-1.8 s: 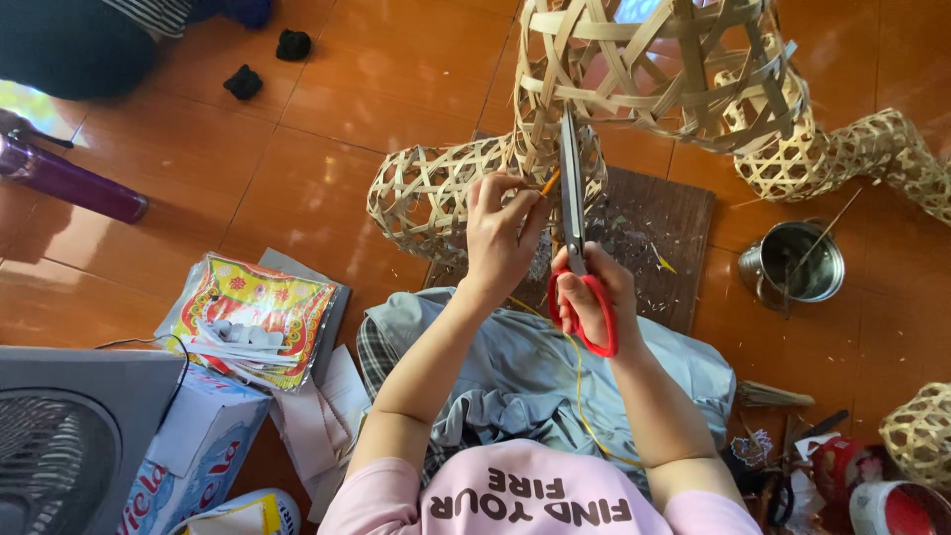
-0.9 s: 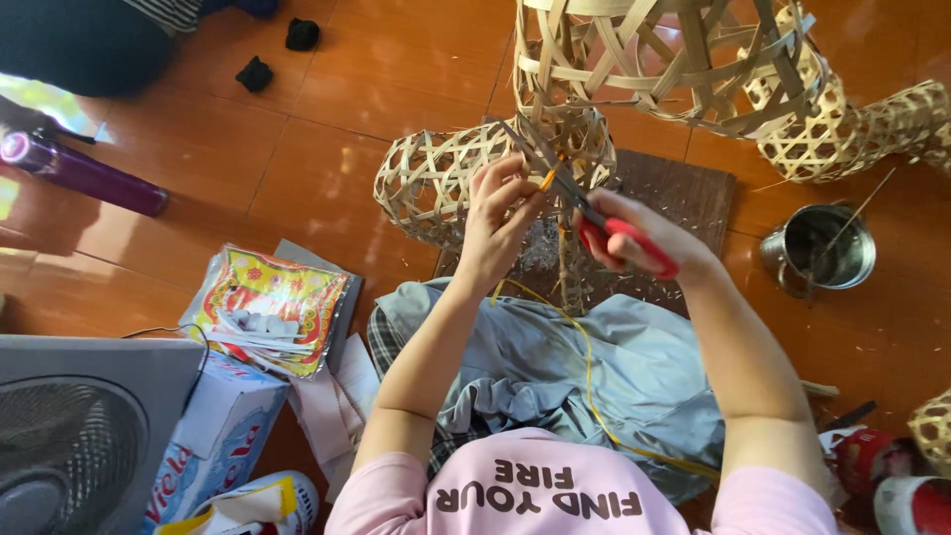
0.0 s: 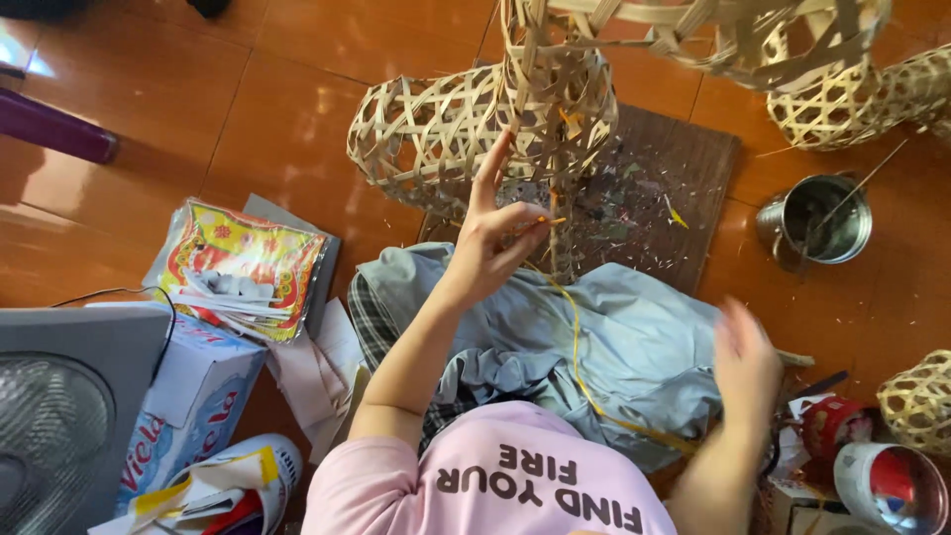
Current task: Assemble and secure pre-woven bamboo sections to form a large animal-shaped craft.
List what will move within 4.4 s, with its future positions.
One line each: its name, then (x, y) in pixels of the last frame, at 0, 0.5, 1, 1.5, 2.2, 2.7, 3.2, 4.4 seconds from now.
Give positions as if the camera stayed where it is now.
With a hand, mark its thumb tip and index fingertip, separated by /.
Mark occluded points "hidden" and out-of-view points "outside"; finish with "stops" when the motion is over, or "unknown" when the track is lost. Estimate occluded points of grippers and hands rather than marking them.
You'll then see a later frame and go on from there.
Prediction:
large woven bamboo animal frame: (550, 82) (550, 82) (494, 97) (475, 88) (485, 85) (497, 85) (515, 73) (535, 84)
short orange tying strip: (547, 221) (537, 200) (601, 176) (566, 148) (579, 139) (560, 132) stops
left hand: (544, 230)/(550, 219) (538, 210)/(537, 199) (535, 172)/(528, 145) (533, 163)/(527, 136) (535, 161)/(530, 135) (535, 163)/(532, 128) (534, 162)/(525, 148) (519, 167)/(524, 140)
right hand: (716, 334)/(727, 313) (550, 239)/(547, 229) (622, 189)/(632, 193) (569, 167)/(574, 172) (579, 150)/(588, 161) (555, 155)/(556, 132) (551, 158)/(554, 130) (554, 162)/(555, 151)

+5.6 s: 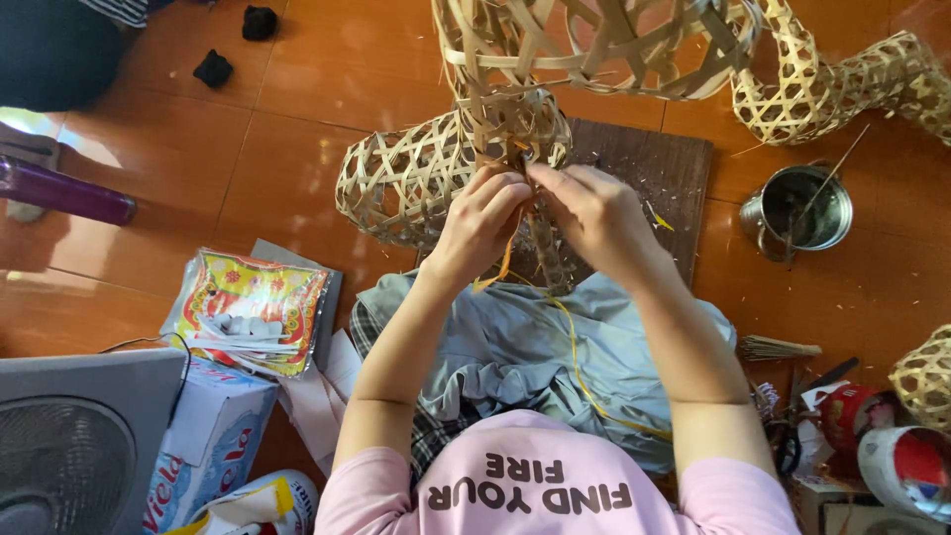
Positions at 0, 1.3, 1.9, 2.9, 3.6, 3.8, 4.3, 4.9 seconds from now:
short orange tying strip: (508, 245) (490, 281) (561, 256) (518, 169) (535, 166) (502, 173) stops
left hand: (528, 205)/(527, 193) (493, 204)/(488, 202) (519, 207)/(511, 200) (501, 193)/(508, 176) (496, 190)/(497, 171) (495, 200)/(486, 163) (492, 197)/(478, 168) (495, 200)/(464, 178)
right hand: (553, 199)/(536, 160) (555, 170)/(562, 168) (521, 208)/(533, 191) (521, 194)/(524, 184) (514, 195)/(512, 185) (512, 200)/(507, 189) (523, 198)/(507, 190) (508, 197)/(505, 192)

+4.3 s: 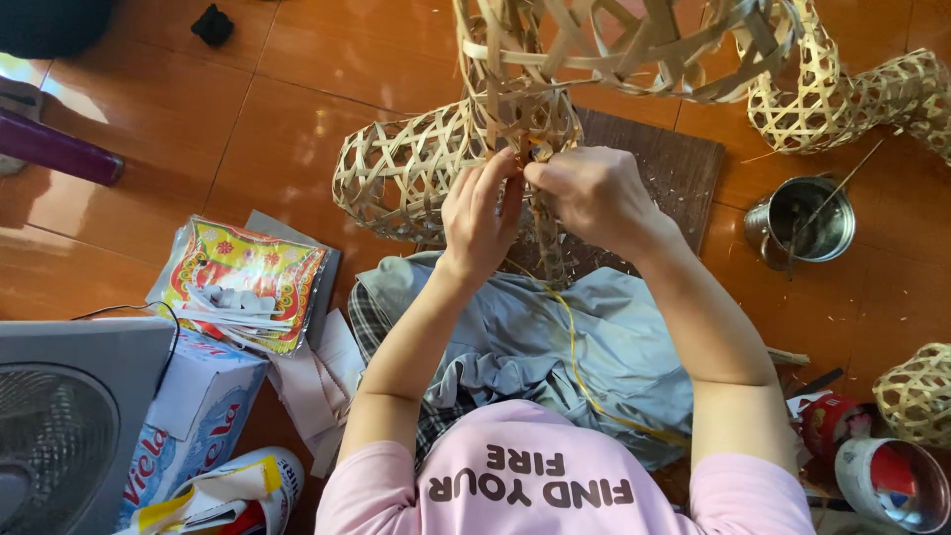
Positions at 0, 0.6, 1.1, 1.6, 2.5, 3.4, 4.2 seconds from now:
red-handled scissors: hidden hidden hidden hidden (777, 490) (524, 262) (752, 403)
short orange tying strip: (525, 153) (523, 161) (537, 173) hidden hidden (483, 190) (509, 174)
left hand: (514, 179)/(504, 148) (516, 183)/(488, 158) (531, 210)/(526, 189) (505, 215)/(504, 204) (503, 234)/(505, 225) (476, 237)/(475, 234) (497, 232)/(489, 217)
right hand: (546, 182)/(531, 173) (531, 180)/(529, 174) (534, 253)/(537, 246) (797, 403)/(792, 406) (732, 507)/(761, 502) (594, 290)/(550, 281) (720, 412)/(739, 423)

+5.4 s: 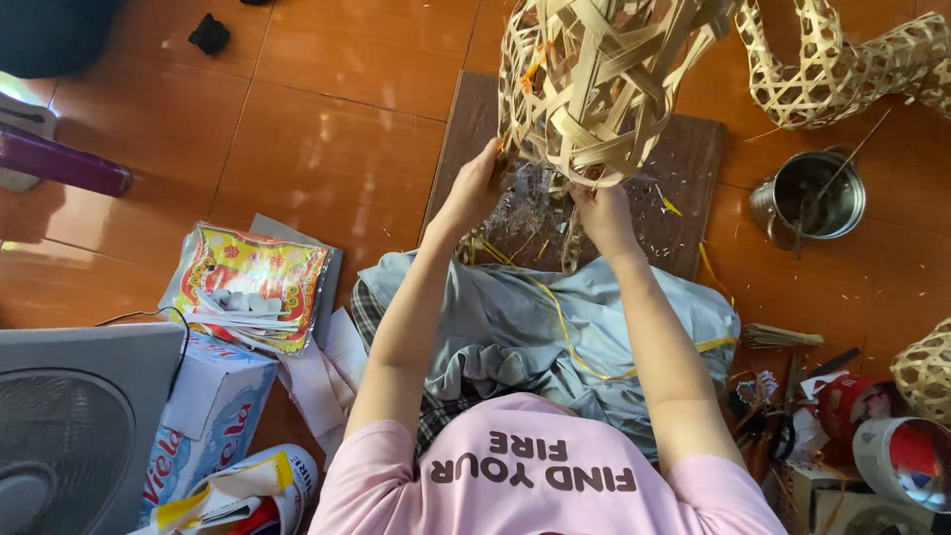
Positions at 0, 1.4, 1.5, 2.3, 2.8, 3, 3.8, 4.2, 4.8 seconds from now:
large woven bamboo animal frame: (587, 86) (574, 177) (581, 182) (532, 117) (516, 191) (502, 200) (430, 281) (501, 155) (526, 170)
left hand: (510, 177)/(508, 145) (525, 230)/(525, 204) (544, 225)/(538, 188) (510, 156)/(535, 154) (424, 198)/(447, 181) (406, 181)/(431, 161) (374, 185)/(396, 168) (439, 191)/(463, 181) (450, 202)/(468, 196)
right hand: (570, 186)/(572, 169) (550, 206)/(565, 190) (543, 220)/(559, 196) (571, 269)/(592, 236) (670, 216)/(683, 201) (693, 223)/(708, 195) (743, 158)/(760, 153) (697, 203)/(706, 185) (672, 218)/(698, 206)

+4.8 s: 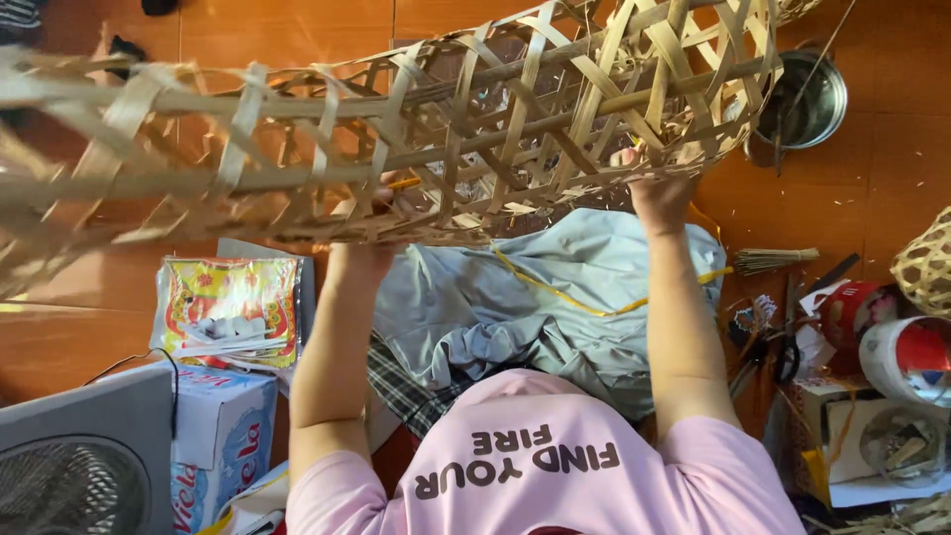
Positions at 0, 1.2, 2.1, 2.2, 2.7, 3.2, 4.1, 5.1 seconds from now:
large woven bamboo animal frame: (438, 141) (386, 128) (354, 179) (374, 165) (515, 44) (517, 56) (514, 52) (561, 9)
left hand: (373, 191)/(392, 179) (292, 190)/(349, 171) (333, 164)/(369, 149) (336, 155)/(370, 142) (406, 104)/(423, 97) (423, 79)/(446, 87) (423, 85)/(442, 93) (426, 117)/(430, 105)
right hand: (626, 152)/(652, 132) (634, 155)/(676, 88) (626, 108)/(634, 75) (625, 102)/(630, 72) (633, 151)/(630, 132) (609, 148)/(627, 122) (631, 140)/(658, 120) (644, 116)/(644, 116)

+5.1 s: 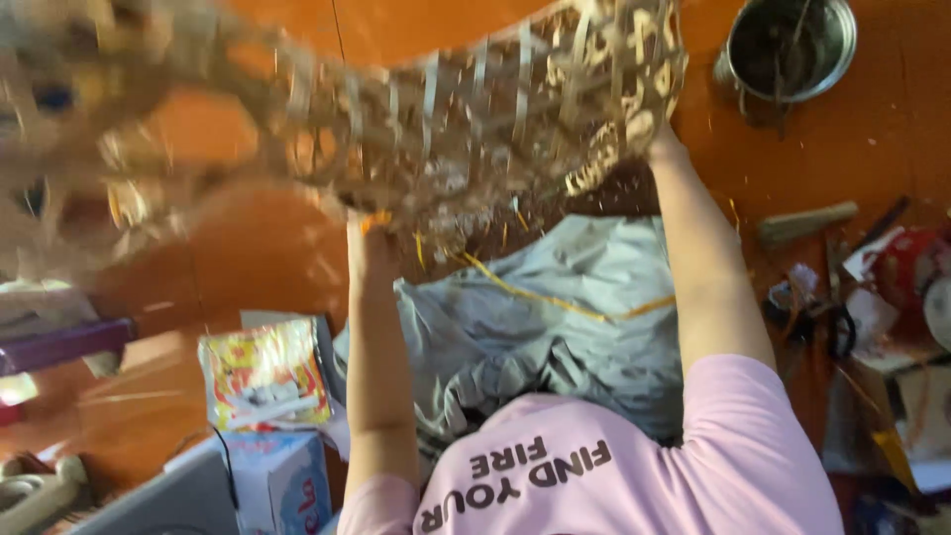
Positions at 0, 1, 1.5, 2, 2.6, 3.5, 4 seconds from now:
large woven bamboo animal frame: (431, 126) (452, 91) (318, 308) (324, 323) (338, 341) stops
long yellow tying strip: (587, 312) (587, 312) (587, 312) (587, 312) (587, 312) (551, 280) (599, 301)
left hand: (375, 194)/(378, 179) (357, 183)/(369, 158) (393, 242)/(374, 207) (414, 230)/(408, 218) (409, 257)/(391, 243) (435, 329)/(438, 324) (479, 342)/(482, 332)
right hand: (611, 120)/(612, 120) (610, 95)/(605, 84) (579, 188)/(578, 159) (571, 191)/(576, 168) (572, 244)/(573, 234) (639, 256)/(634, 258) (468, 361)/(459, 322)

